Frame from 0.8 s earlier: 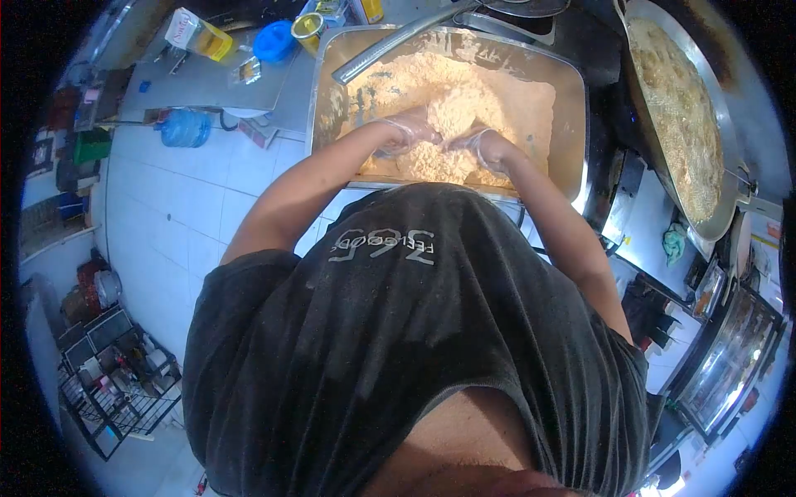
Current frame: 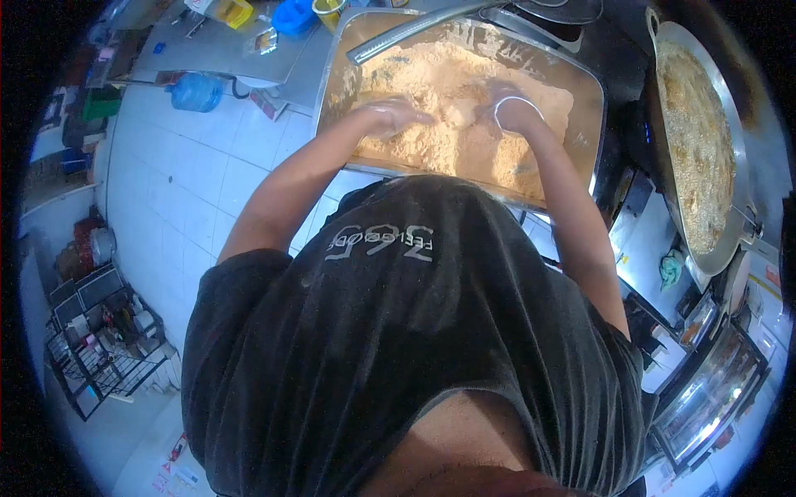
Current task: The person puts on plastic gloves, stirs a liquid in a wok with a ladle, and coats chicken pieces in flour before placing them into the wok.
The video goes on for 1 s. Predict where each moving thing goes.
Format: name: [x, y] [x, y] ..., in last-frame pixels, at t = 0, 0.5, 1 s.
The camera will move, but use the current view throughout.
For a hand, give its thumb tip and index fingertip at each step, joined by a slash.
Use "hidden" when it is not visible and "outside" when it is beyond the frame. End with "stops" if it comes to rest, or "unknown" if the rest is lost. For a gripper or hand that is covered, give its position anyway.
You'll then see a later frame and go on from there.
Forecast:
flour-coated chicken piece: [463, 106] [471, 99] [502, 113]
left hand: [424, 132]/[410, 114] [434, 119]/[423, 99] [417, 106]/[422, 90]
right hand: [476, 116]/[474, 85] [487, 107]/[491, 89] [512, 118]/[514, 96]

